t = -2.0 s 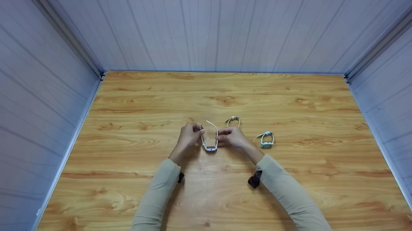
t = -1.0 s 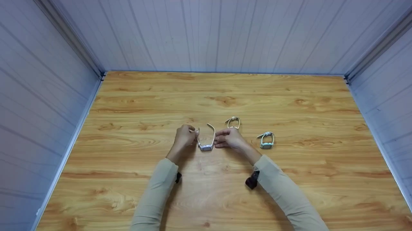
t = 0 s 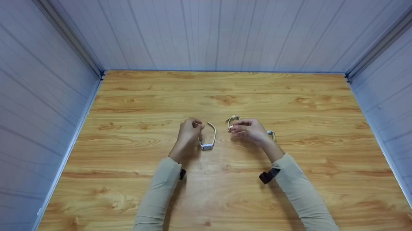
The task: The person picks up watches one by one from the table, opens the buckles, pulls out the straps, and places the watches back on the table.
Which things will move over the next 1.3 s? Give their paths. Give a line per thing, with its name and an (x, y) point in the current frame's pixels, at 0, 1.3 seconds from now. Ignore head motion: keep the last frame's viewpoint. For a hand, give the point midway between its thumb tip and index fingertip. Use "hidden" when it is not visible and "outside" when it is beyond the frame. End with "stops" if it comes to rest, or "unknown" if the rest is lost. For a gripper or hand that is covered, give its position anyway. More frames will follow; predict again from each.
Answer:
left hand: (201, 124) (225, 122)
right hand: (231, 125) (241, 125)

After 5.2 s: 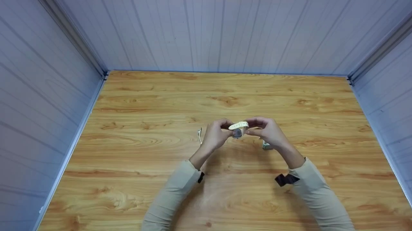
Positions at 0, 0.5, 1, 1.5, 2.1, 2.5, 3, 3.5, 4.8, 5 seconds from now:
left hand: (233, 129) (234, 130) (239, 127) (241, 127) (241, 127) (240, 127) (240, 128) (239, 128) (234, 130) (234, 131)

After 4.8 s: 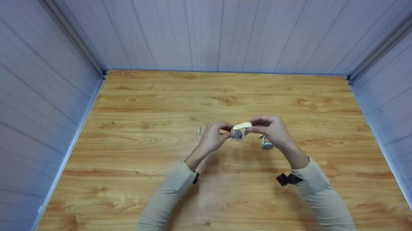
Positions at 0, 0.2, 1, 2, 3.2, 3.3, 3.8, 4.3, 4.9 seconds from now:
left hand: (233, 130) (233, 130) (238, 127) (242, 129) stops

